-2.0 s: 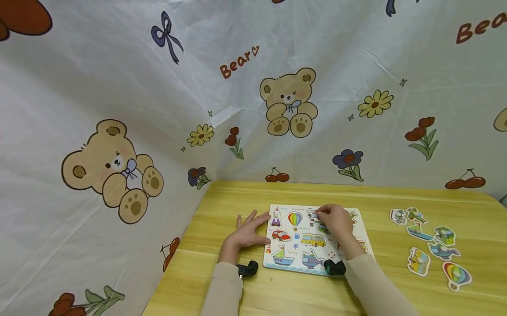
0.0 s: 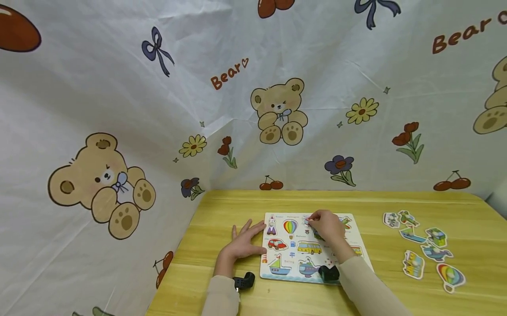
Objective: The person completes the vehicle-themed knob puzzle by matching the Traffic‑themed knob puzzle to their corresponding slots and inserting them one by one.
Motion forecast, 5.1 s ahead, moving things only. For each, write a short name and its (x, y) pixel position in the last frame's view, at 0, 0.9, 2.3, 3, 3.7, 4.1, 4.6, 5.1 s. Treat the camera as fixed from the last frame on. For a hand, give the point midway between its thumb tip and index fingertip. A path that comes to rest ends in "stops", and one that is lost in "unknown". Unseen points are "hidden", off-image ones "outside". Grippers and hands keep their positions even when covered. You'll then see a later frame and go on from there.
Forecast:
white and blue ship puzzle piece: (391, 220) (391, 220) hidden (390, 219) (389, 220) (388, 219) (384, 219) (379, 222)
right hand: (314, 222) (330, 217) (385, 213) (397, 216) (397, 219) (396, 219) (391, 217) (385, 220)

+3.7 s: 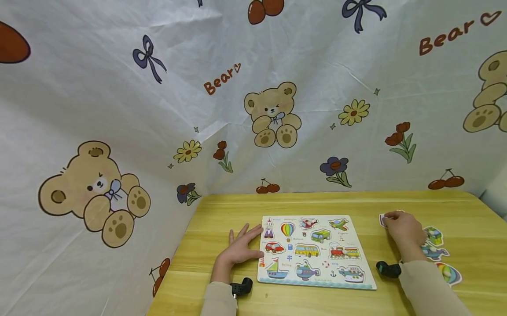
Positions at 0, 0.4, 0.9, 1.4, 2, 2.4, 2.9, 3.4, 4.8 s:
white and blue ship puzzle piece: (385, 219) (384, 219) (380, 219) (375, 222) (372, 233) (368, 244) (362, 255) (354, 265) (348, 273)
right hand: (393, 218) (392, 218) (387, 216) (381, 220) (377, 233) (373, 244) (367, 255) (360, 269) (352, 276)

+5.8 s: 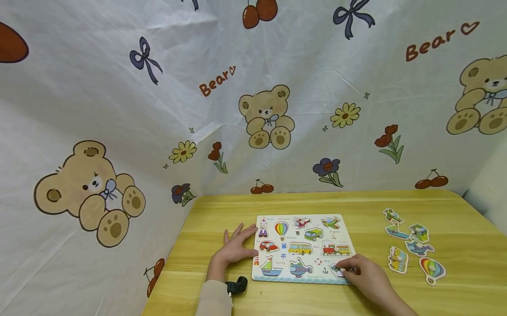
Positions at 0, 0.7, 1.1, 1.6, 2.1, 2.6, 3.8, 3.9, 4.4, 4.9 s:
yellow bus puzzle piece: (398, 260) (398, 260) (398, 260) (398, 260) (397, 260) (397, 260) (392, 260) (390, 259) (382, 253) (370, 248)
right hand: (343, 272) (357, 261) (377, 252) (403, 249) (404, 254) (402, 254) (395, 255) (395, 255) (386, 251) (377, 248)

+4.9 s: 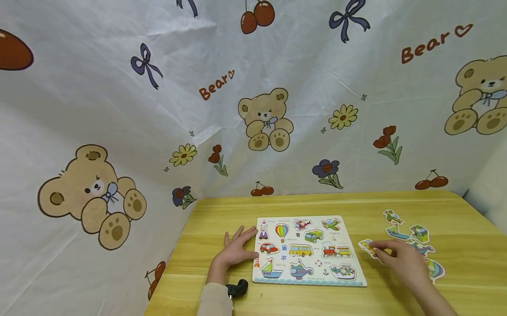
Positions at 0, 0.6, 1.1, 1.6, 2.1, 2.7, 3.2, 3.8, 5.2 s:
yellow bus puzzle piece: (370, 248) (351, 249) (337, 245) (323, 244) (309, 245) (298, 250) stops
right hand: (377, 249) (359, 250) (344, 246) (329, 244) (313, 247) (302, 250) stops

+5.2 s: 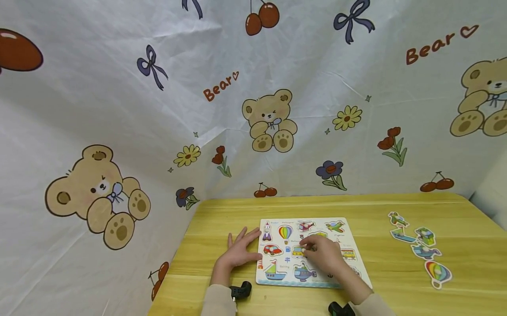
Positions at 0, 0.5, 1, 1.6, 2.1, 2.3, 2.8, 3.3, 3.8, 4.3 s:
right hand: (306, 251) (326, 237) (354, 230) (387, 227) (401, 228) (403, 228) (407, 231) (406, 232) (404, 233) (401, 232)

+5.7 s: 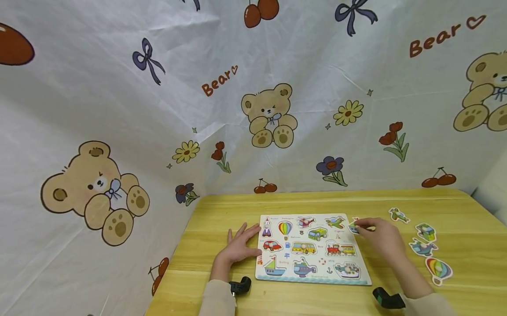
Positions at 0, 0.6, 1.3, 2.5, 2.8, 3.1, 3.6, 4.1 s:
sailboat puzzle piece: (356, 227) (334, 238) (313, 250) (280, 265) (276, 267) (273, 267) stops
right hand: (361, 229) (338, 238) (318, 251) (283, 266) (279, 268) (276, 268) (273, 270) (272, 271)

